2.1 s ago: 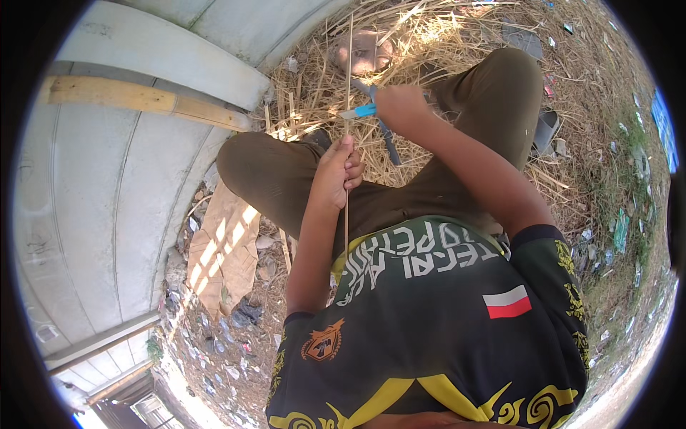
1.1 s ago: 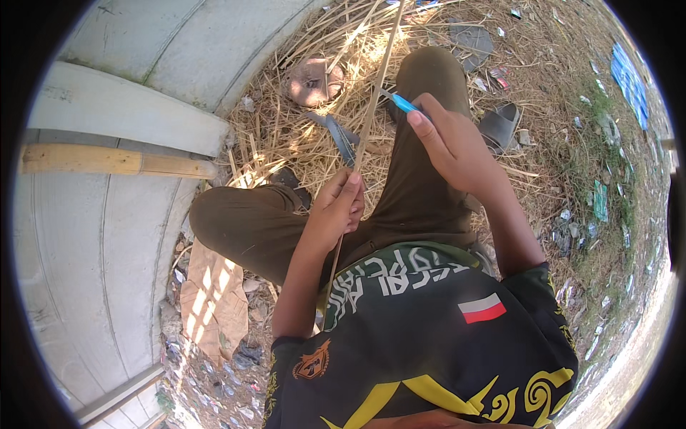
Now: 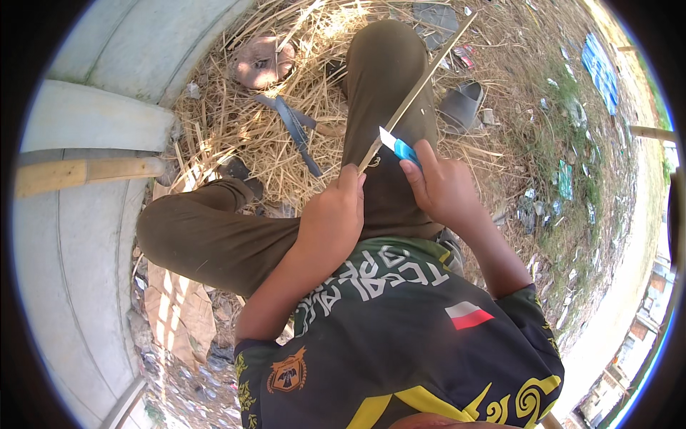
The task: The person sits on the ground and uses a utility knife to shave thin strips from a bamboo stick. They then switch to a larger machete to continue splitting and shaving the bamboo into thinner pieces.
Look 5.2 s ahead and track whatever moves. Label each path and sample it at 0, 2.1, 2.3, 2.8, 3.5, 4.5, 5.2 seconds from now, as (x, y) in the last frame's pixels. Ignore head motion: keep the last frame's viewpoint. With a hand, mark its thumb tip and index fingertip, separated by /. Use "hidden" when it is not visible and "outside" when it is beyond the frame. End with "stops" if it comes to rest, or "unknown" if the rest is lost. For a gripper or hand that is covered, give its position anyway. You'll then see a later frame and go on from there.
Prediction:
long thin bamboo strip: (367, 161) (326, 204) (310, 222) (249, 281) (337, 188) (356, 174) (346, 182)
blue utility knife: (404, 151) (391, 157) (395, 151) (416, 124) (416, 139) (387, 161) (380, 163)
left hand: (361, 183)/(355, 176) (305, 239)/(299, 244) (287, 264)/(280, 266) (230, 342)/(227, 341) (326, 217)/(317, 217) (348, 188)/(345, 213) (341, 193)/(338, 218)
right hand: (402, 165)/(421, 162) (390, 168)/(415, 172) (390, 164)/(415, 168) (413, 136)/(427, 155) (415, 153)/(426, 161) (388, 171)/(411, 173) (376, 175)/(406, 178)

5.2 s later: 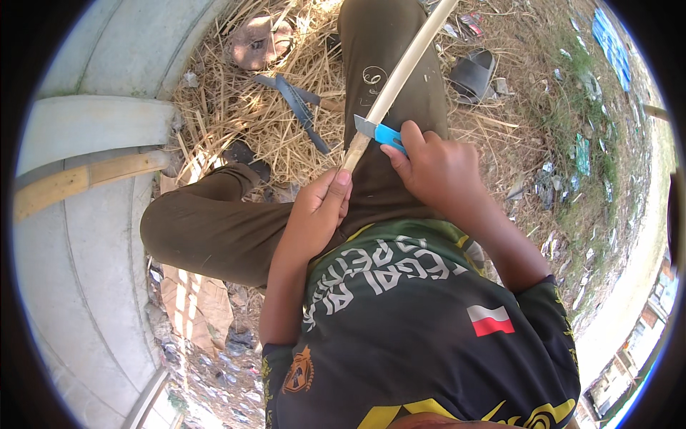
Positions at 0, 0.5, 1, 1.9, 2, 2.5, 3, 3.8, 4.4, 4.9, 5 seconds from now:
long thin bamboo strip: (352, 159) (335, 179) (333, 197) (284, 289) (270, 285) (357, 160) (369, 149) (359, 149) (353, 163) (334, 190) (325, 200)
blue utility knife: (388, 136) (372, 149) (380, 147) (419, 116) (427, 115) (412, 119) (404, 133) (397, 134) (397, 141) (406, 130) (408, 133)
left hand: (347, 172)/(345, 198) (330, 195)/(330, 221) (325, 220)/(323, 248) (263, 340)/(270, 352) (258, 336)/(268, 348) (353, 182)/(340, 185) (364, 170)/(353, 171) (354, 168)/(344, 166) (345, 184)/(338, 189) (315, 222)/(309, 230) (301, 237)/(297, 244)
right hand: (384, 150)/(417, 152) (371, 162)/(406, 159) (378, 161)/(409, 157) (415, 128)/(436, 142) (424, 129)/(440, 144) (412, 131)/(435, 135) (399, 147)/(426, 149) (394, 148)/(422, 150) (393, 153)/(422, 153) (400, 142)/(424, 147) (403, 144)/(426, 149)

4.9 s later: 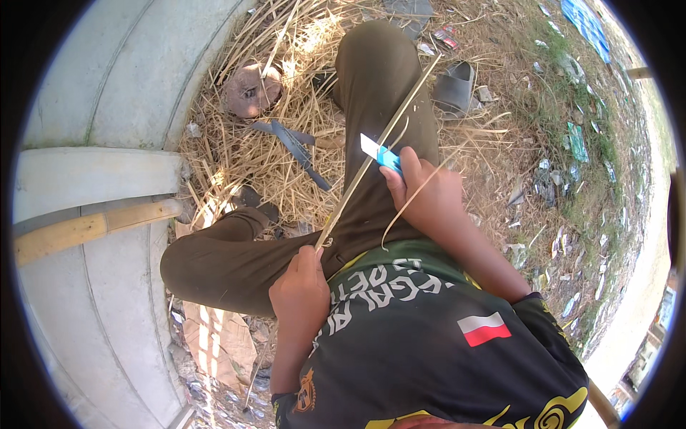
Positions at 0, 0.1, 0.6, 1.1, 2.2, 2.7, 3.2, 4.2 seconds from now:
long thin bamboo strip: (331, 223) (325, 234) (251, 276) (325, 200) (350, 206) (342, 224) (333, 234) (247, 291)
blue utility knife: (389, 159) (391, 161) (414, 130) (422, 124) (389, 174) (384, 178) (381, 185) (413, 147)
left hand: (317, 254)/(313, 262) (307, 269)/(304, 276) (253, 321)/(258, 327) (336, 214)/(328, 227) (356, 214)/(342, 228) (345, 240)/(333, 250) (331, 261)/(317, 271) (266, 362)/(277, 364)
right hand: (385, 171)/(408, 172) (388, 173)/(411, 173) (413, 143)/(427, 160) (418, 140)/(429, 150) (386, 188)/(414, 180) (379, 193)/(409, 184) (378, 198)/(408, 188) (407, 160)/(426, 167)

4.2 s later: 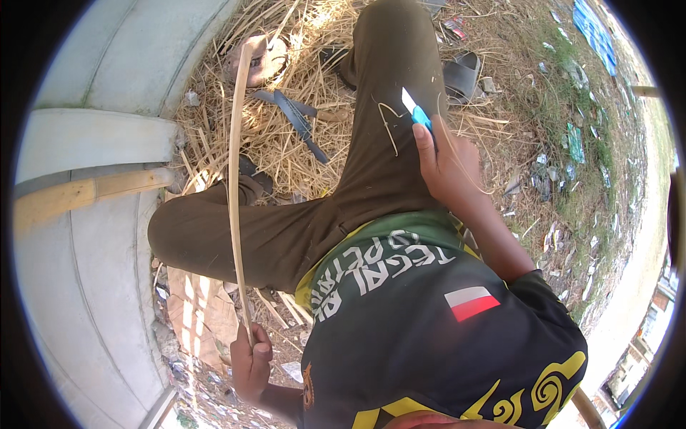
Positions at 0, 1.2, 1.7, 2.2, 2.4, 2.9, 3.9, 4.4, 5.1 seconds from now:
long thin bamboo strip: (238, 257) (366, 150) (332, 193) (216, 269) (269, 237) (316, 213) (305, 279) (243, 364) (309, 219)
blue utility knife: (421, 118) (401, 134) (398, 132) (423, 115) (433, 102) (412, 114) (412, 118) (447, 88) (437, 25)
left hand: (256, 335)/(266, 339) (368, 162)/(351, 179) (325, 221)/(312, 238) (220, 333)/(232, 351) (267, 287)/(267, 298) (308, 247)/(295, 262) (299, 308)/(295, 312) (252, 382)/(265, 388) (350, 148)/(340, 156)
right hand: (415, 129)/(432, 139) (394, 147)/(423, 145) (392, 146)/(420, 143) (417, 124)/(434, 137) (430, 113)/(436, 122) (409, 127)/(428, 131) (405, 129)/(428, 128) (439, 100)/(439, 93) (438, 38)/(431, 59)

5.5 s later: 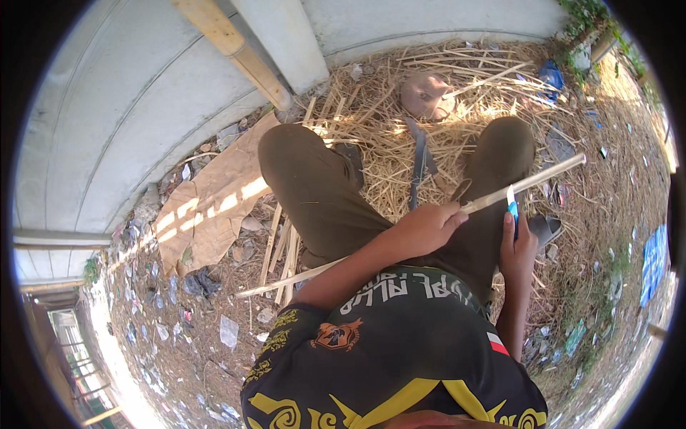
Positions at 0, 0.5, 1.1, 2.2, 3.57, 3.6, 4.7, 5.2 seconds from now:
long thin bamboo strip: (429, 223) (454, 216) (455, 225) (425, 235) (426, 241) (421, 243) (463, 221) (460, 231)
blue utility knife: (513, 211) (495, 223) (493, 228) (547, 229) (486, 241) (495, 237) (506, 229) (496, 236)
left hand: (466, 217)/(453, 222) (456, 223)/(438, 228) (452, 232)/(432, 242) (413, 244)/(405, 246) (401, 251)/(405, 247) (395, 253)/(400, 248) (469, 229)/(446, 234) (464, 236)/(443, 240)
right hand: (509, 214)/(511, 226) (488, 230)/(503, 245) (485, 231)/(498, 248) (542, 237)/(529, 240) (480, 239)/(497, 253) (481, 238)/(497, 253) (498, 235)/(506, 246) (484, 237)/(501, 249)

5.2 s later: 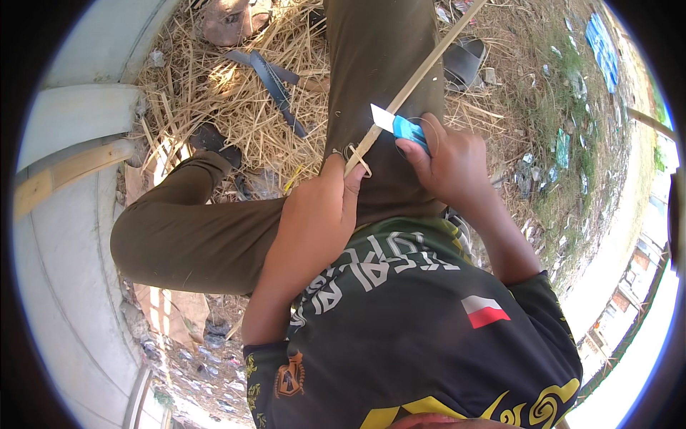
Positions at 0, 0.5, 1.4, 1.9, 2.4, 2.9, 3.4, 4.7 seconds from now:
long thin bamboo strip: (354, 161) (314, 226) (245, 194) (180, 185) (152, 124) (152, 131) (152, 132) (155, 157)
blue utility knife: (408, 130) (412, 128) outside outside outside outside outside outside
left hand: (361, 167)/(340, 184) (307, 254)/(293, 262) (253, 213)/(244, 225) (171, 234)/(185, 246) (141, 131)/(145, 147) (139, 149)/(145, 163) (139, 149)/(145, 163) (139, 203)/(149, 209)
right hand: (392, 144)/(427, 140) (395, 146)/(428, 145) outside/(302, 9) unknown

